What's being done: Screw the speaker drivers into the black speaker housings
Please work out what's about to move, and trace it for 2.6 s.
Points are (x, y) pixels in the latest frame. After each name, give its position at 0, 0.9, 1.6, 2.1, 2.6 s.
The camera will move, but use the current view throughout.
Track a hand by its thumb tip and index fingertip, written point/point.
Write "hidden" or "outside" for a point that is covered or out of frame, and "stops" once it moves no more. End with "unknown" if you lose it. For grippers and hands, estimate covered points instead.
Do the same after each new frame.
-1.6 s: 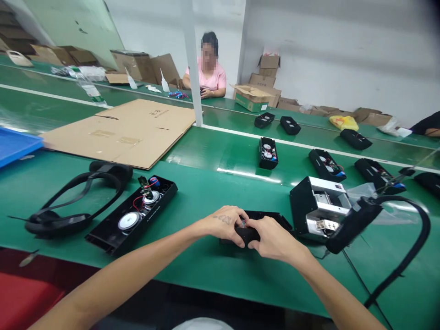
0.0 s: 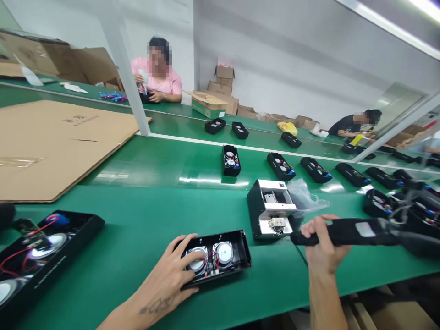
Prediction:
black corded electric screwdriver: (344, 233) (264, 253) (257, 251) (253, 251) (312, 210)
left hand: (203, 290)/(193, 280) (207, 287)/(205, 277) (209, 281)/(210, 271) (203, 282)/(204, 272) (218, 293)/(217, 273)
right hand: (310, 215)/(319, 217) (220, 254)/(226, 242) unknown

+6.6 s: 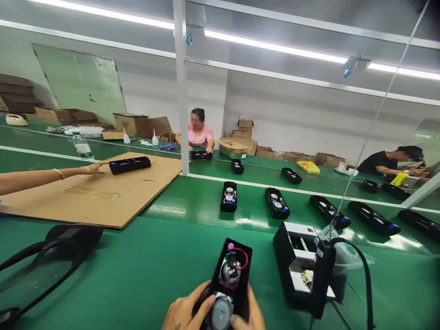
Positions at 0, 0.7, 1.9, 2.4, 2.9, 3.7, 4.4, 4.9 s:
black speaker housing with two drivers: (227, 291) (244, 318) (247, 321) (247, 320) (247, 297) (243, 294) stops
left hand: (203, 293)/(208, 286) (222, 281)/(227, 287) outside outside (234, 327)/(226, 313) (234, 315)/(222, 298) (232, 312)/(229, 290) (231, 316)/(231, 288)
right hand: (233, 315)/(234, 275) (259, 299)/(242, 285) outside outside (241, 322)/(234, 307) (236, 309)/(234, 296) (233, 309)/(239, 300) (233, 314)/(241, 300)

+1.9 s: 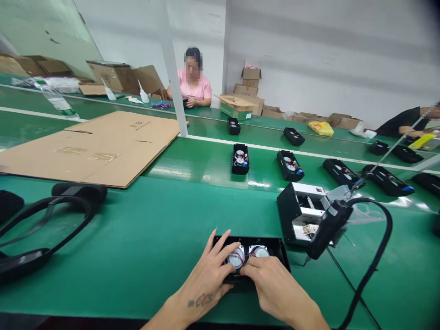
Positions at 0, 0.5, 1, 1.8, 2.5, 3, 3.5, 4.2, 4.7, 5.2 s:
black speaker housing with two drivers: (250, 259) (250, 259) (251, 244) (247, 242) (247, 241) (246, 242) (246, 241) (246, 241) (246, 241) (247, 245)
left hand: (226, 280)/(236, 271) (228, 281)/(234, 271) (239, 265)/(232, 255) (239, 258)/(228, 245) (237, 256)/(234, 239) (237, 258)/(236, 237) (240, 258)/(235, 239) (237, 254)/(232, 237) (237, 256)/(237, 236) (237, 267)/(233, 251)
right hand: (258, 279)/(240, 281) (249, 284)/(234, 276) (245, 261)/(238, 250) (240, 252)/(238, 242) (238, 253)/(243, 246) (238, 256)/(245, 246) (237, 254)/(243, 247) (238, 255)/(249, 240) (239, 257)/(244, 245) (243, 262)/(237, 250)

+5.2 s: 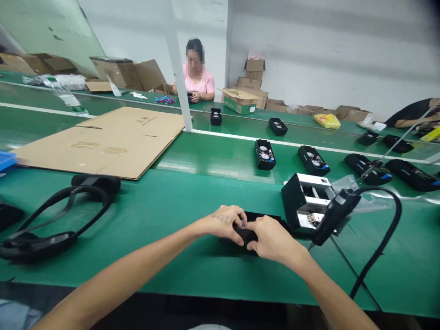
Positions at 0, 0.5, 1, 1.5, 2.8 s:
black speaker housing with two drivers: (253, 231) (254, 244) (257, 237) stops
black corded electric screwdriver: (335, 216) (328, 217) (406, 218) (381, 244) (375, 248)
left hand: (244, 250)/(240, 237) (240, 263)/(239, 255) (247, 257)/(242, 252) stops
right hand: (250, 246)/(244, 235) (320, 214)/(332, 209) (363, 199)/(368, 210) (335, 227)/(341, 219) (345, 220)/(359, 219)

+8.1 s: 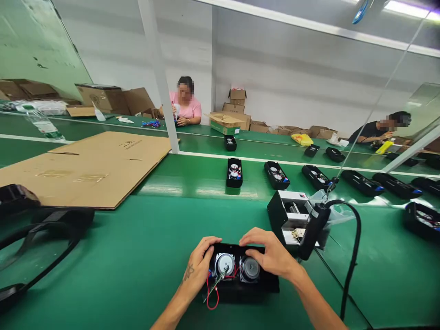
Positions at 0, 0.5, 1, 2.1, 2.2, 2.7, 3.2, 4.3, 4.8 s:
black speaker housing with two drivers: (240, 270) (238, 267) (243, 267) (237, 263) (239, 264) (242, 271) (243, 269) (239, 253) (244, 266)
left hand: (214, 245)/(221, 243) (213, 243)/(220, 245) (230, 264)/(231, 252) (211, 264)/(216, 273) (205, 271)/(215, 285) (218, 294)/(221, 288) (222, 282)/(222, 290) (229, 272)/(220, 262) (229, 289)/(225, 279)
right hand: (248, 256)/(236, 249) (244, 246)/(238, 248) (259, 252)/(252, 243) (247, 274)/(231, 276) (246, 278)/(230, 279) (244, 288)/(228, 287) (237, 289)/(227, 284) (233, 267)/(230, 262) (280, 242)/(284, 228)

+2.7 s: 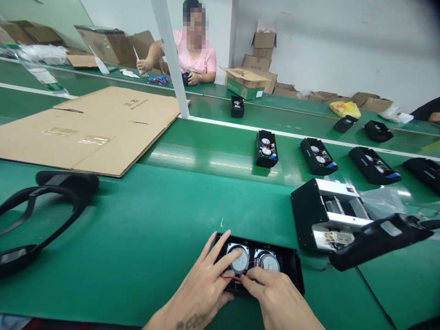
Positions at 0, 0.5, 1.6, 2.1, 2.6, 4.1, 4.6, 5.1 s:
black speaker housing with two drivers: (257, 267) (258, 267) (256, 250) (258, 259) (255, 252) (256, 261) stops
black corded electric screwdriver: (378, 241) (378, 241) (378, 241) (378, 241) (403, 275) outside hidden hidden
left hand: (228, 284)/(231, 280) (233, 275)/(232, 284) (242, 270)/(232, 256) (239, 280)/(236, 269) (236, 266)/(236, 262) (244, 286)/(241, 276) (244, 282)/(248, 272) (245, 291)/(240, 279)
right hand: (259, 290)/(239, 283) (250, 288)/(239, 281) (247, 263)/(243, 256) (320, 256)/(328, 238) (361, 249)/(363, 252) (267, 281)/(280, 259) unknown

